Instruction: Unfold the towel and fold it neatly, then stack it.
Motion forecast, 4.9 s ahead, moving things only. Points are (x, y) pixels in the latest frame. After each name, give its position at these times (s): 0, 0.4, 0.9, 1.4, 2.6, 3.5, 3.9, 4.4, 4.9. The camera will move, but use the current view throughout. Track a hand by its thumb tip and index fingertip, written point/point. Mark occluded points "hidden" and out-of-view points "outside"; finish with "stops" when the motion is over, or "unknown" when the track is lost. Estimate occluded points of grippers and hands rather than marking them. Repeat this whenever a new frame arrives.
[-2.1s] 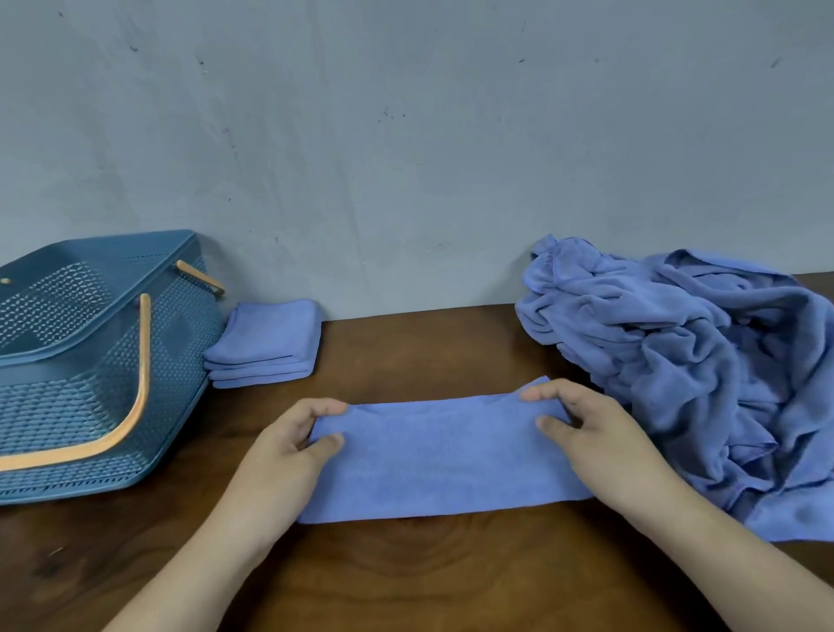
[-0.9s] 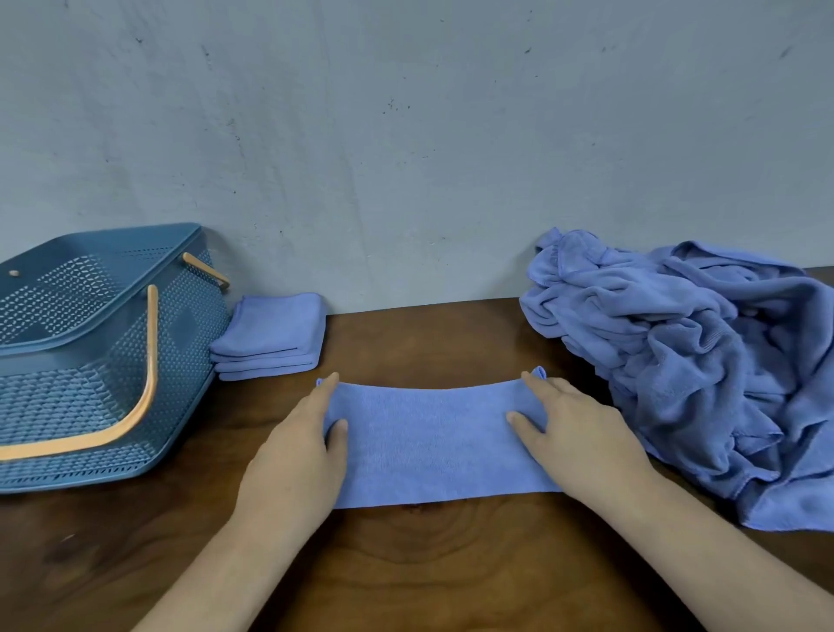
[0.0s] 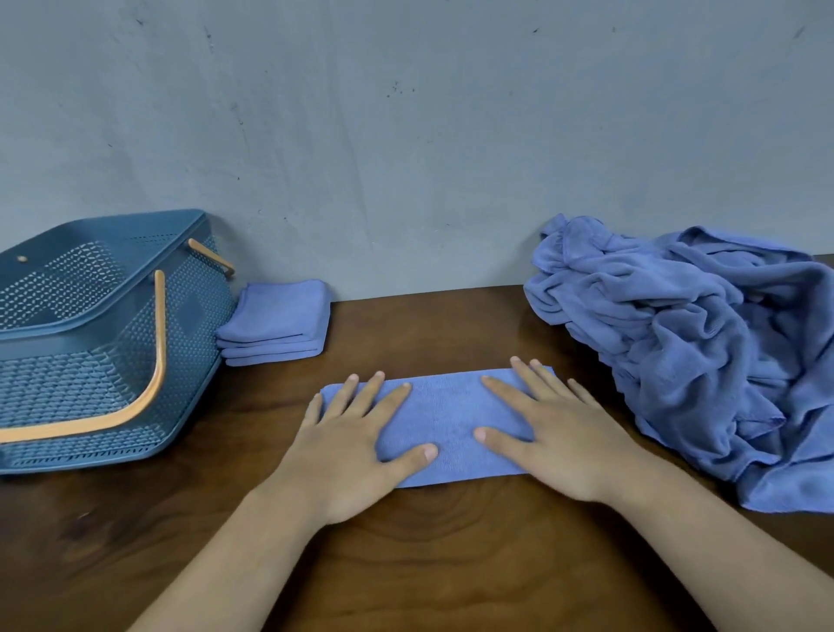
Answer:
blue towel: (440, 427) (441, 459) (464, 470) (472, 477) (436, 485) (316, 512) (301, 514) (331, 490) (326, 490)
left hand: (434, 444)/(410, 377) (425, 474)/(400, 397) (515, 484)/(498, 400) (520, 503)/(502, 406) (353, 494)/(349, 409) (347, 494)/(331, 397) (289, 424)/(304, 409) (330, 444)/(323, 402) (297, 406)/(289, 387)
right hand: (479, 428)/(484, 370) (490, 473)/(492, 390) (534, 416)/(522, 399) (535, 417)/(545, 407) (541, 436)/(523, 400) (356, 452)/(343, 395) (343, 452)/(327, 395) (400, 454)/(388, 432) (348, 518)/(352, 421)

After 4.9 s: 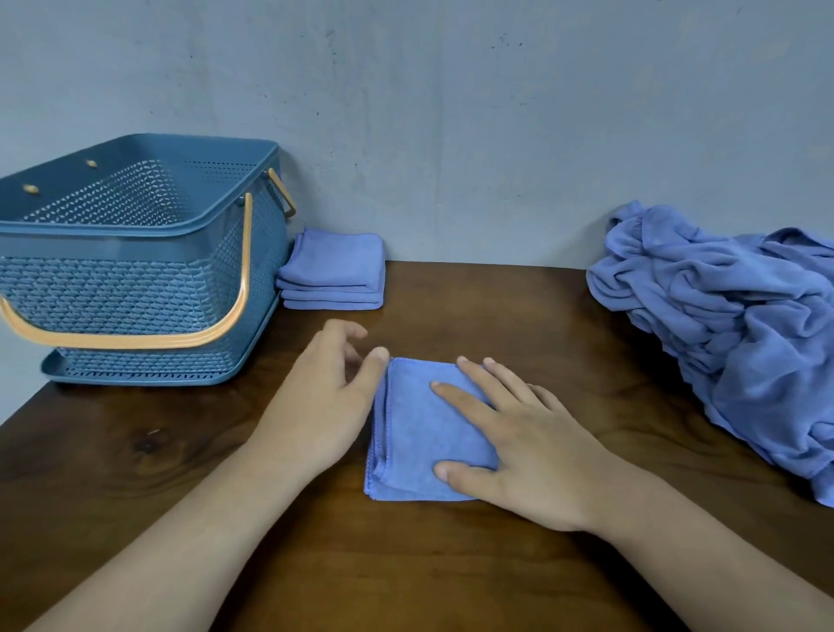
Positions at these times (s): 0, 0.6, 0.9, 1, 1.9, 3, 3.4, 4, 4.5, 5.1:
blue towel: (437, 430) (445, 428) (451, 418) (453, 412) (319, 228) (328, 240) (337, 239) stops
left hand: (384, 349)/(370, 332) (420, 390)/(387, 370) (419, 368)/(397, 360) (422, 364)/(390, 326) (292, 332)/(293, 290) (315, 353)/(320, 302) (339, 363)/(349, 309) (438, 382)/(449, 353) (758, 258)/(753, 236) (511, 143)/(525, 162)
right hand: (439, 463)/(437, 372) (479, 384)/(499, 394) (488, 366)/(501, 367) (492, 360)/(508, 345) (358, 167)/(337, 163) (344, 238)/(358, 218) (415, 291)/(411, 259) (665, 328)/(654, 307) (800, 291)/(793, 274) (766, 294)/(756, 277)

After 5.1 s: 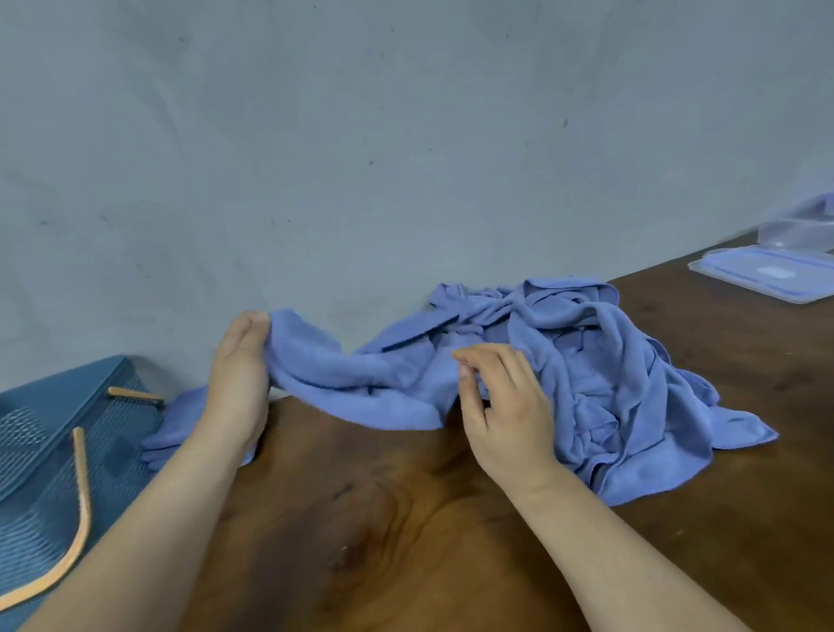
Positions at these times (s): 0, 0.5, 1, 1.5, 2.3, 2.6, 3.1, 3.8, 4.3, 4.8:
blue towel: (371, 375) (373, 479) (399, 546) (400, 534) (392, 533) (406, 528) (391, 507) (383, 522) (356, 548) (351, 552)
left hand: (265, 318)/(280, 328) (332, 488)/(348, 497) (357, 527)/(347, 473) (352, 516)/(354, 483) (346, 516)/(335, 461) (346, 515)/(369, 470) (282, 476)/(255, 447) (299, 485)/(297, 472) (351, 526)/(344, 542) (341, 579)/(357, 569)
right hand: (470, 367)/(461, 356) (412, 442)/(401, 416) (406, 476)/(393, 461) (420, 388)/(441, 381) (416, 390)/(424, 411) (410, 416)/(402, 421) (419, 403)/(410, 374) (396, 419)/(389, 418) (404, 495)/(390, 492) (422, 505)/(398, 491)

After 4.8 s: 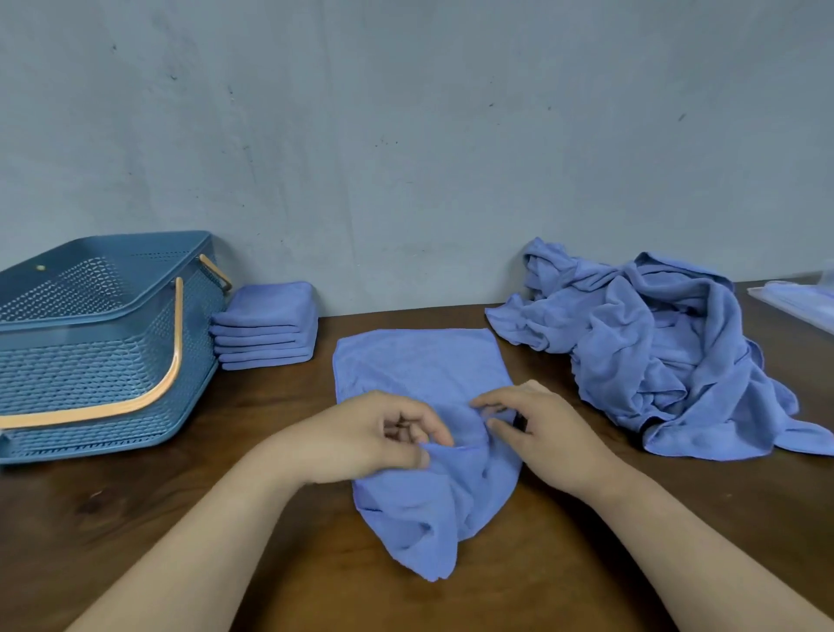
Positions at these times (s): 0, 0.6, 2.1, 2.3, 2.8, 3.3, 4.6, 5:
blue towel: (427, 443) (425, 446) (461, 484) (459, 478) (448, 458) (444, 449) (434, 449) (444, 460)
left hand: (426, 457)/(445, 451) (410, 430)/(411, 419) (375, 406)/(379, 391) (373, 405)/(379, 391) (356, 402)/(368, 385) (351, 390)/(352, 370) (358, 322)/(354, 322) (335, 378)/(353, 363)
right hand: (490, 424)/(471, 406) (478, 425)/(468, 403) (474, 409)/(471, 410) (458, 372)/(457, 348) (393, 346)/(403, 322) (393, 332)/(401, 312) (444, 325)/(461, 306) (459, 317)/(453, 312)

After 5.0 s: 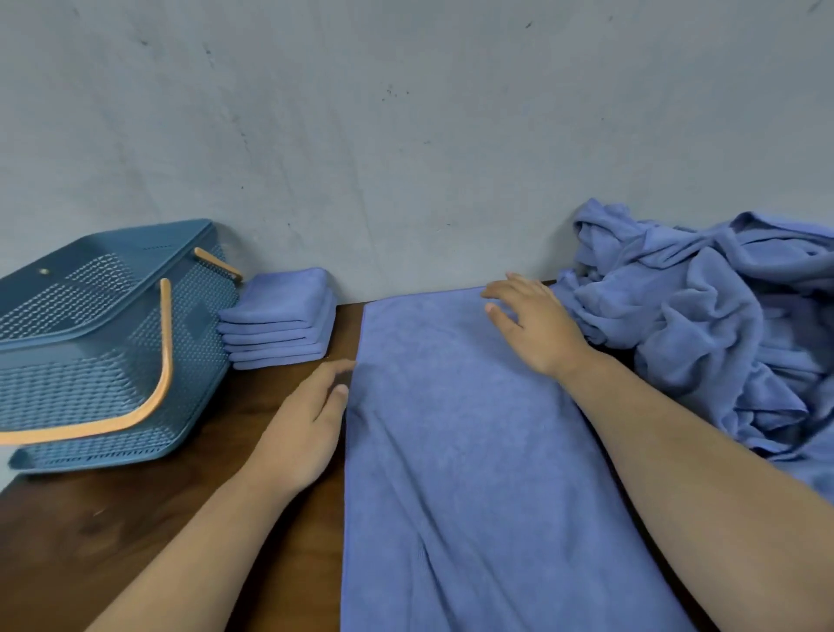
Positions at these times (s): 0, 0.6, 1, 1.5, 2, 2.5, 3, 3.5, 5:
blue towel: (476, 456) (476, 456) (478, 472) (467, 469) (471, 475) (476, 460) (462, 394) (460, 434) (478, 500)
left hand: (341, 386)/(362, 367) outside outside outside outside (303, 546)/(297, 579) (365, 307)/(353, 279) (448, 421)/(435, 373) (338, 425)/(358, 422)
right hand: (491, 305)/(485, 298) (611, 557)/(596, 539) outside outside outside (658, 489)/(633, 498) (511, 277)/(520, 259) (462, 410)/(462, 362) (580, 409)/(571, 411)

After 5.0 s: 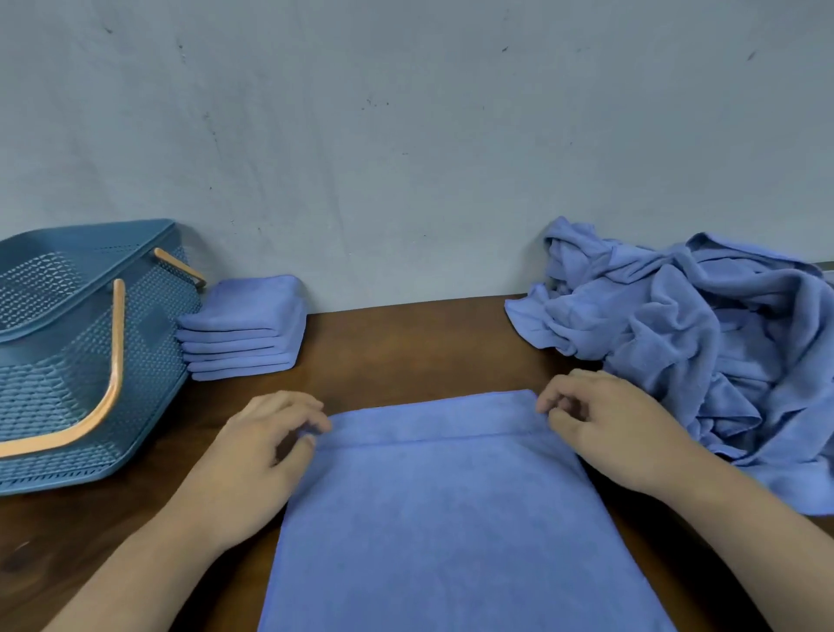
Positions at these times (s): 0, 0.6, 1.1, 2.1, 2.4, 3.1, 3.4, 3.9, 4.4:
blue towel: (450, 515) (448, 529) (446, 530) (442, 525) (444, 524) (433, 527) (444, 532) (437, 540) (442, 585)
left hand: (308, 438)/(329, 434) (311, 409)/(315, 398) (319, 444)/(310, 424) (315, 436)/(332, 404) (311, 437)/(331, 397) (398, 474)/(387, 410) (366, 441)/(352, 391) (437, 570)/(424, 486) outside/(349, 575)
right hand: (554, 418)/(545, 420) (530, 384)/(526, 366) (538, 396)/(528, 407) (531, 415)/(510, 425) (526, 409)/(505, 386) (451, 494)/(444, 414) (477, 443)/(476, 385) (445, 576)/(442, 478) outside/(567, 533)

